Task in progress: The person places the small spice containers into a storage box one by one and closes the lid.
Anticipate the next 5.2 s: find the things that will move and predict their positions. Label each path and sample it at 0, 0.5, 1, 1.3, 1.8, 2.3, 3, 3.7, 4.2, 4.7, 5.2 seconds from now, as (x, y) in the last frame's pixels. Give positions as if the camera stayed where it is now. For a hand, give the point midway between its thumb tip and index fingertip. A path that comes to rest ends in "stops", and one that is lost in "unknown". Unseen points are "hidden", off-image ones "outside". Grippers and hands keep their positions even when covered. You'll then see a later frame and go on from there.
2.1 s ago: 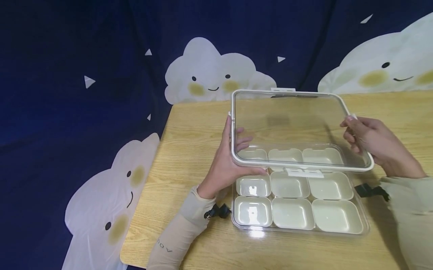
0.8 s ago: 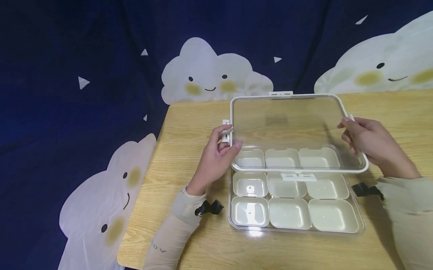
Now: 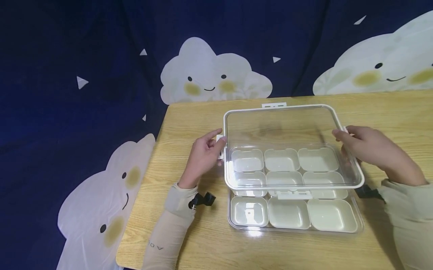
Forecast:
clear storage box lid with white rim and latches: (287, 145) (289, 153) (287, 162) (288, 167) (291, 178) (290, 183) stops
left hand: (227, 133) (233, 145) (232, 158) (232, 163) (234, 171) (233, 174) (233, 172) (232, 173) (229, 170) (230, 173) (232, 174)
right hand: (335, 135) (342, 143) (338, 154) (340, 160) (347, 172) (349, 178) (346, 177) (353, 177) (355, 174) (348, 172) (351, 175)

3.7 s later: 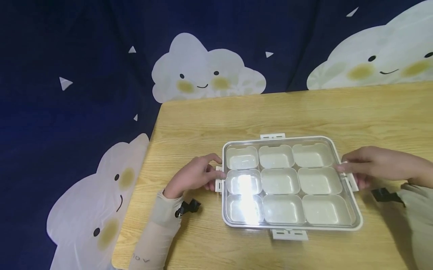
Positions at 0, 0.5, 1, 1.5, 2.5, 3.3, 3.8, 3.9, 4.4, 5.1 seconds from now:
left hand: (226, 172) (224, 169) (225, 172) (227, 173) (226, 180) (224, 177) (234, 147) (242, 144) (270, 148) (275, 150)
right hand: (348, 172) (349, 169) (342, 167) (346, 170) (346, 174) (347, 171) (325, 175) (316, 183) (292, 219) (287, 226)

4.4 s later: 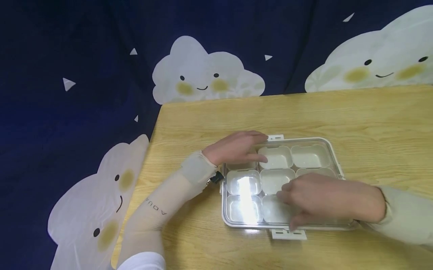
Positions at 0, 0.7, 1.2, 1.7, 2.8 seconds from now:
right hand: (291, 219) (286, 226) (283, 224) (282, 222) (283, 228)

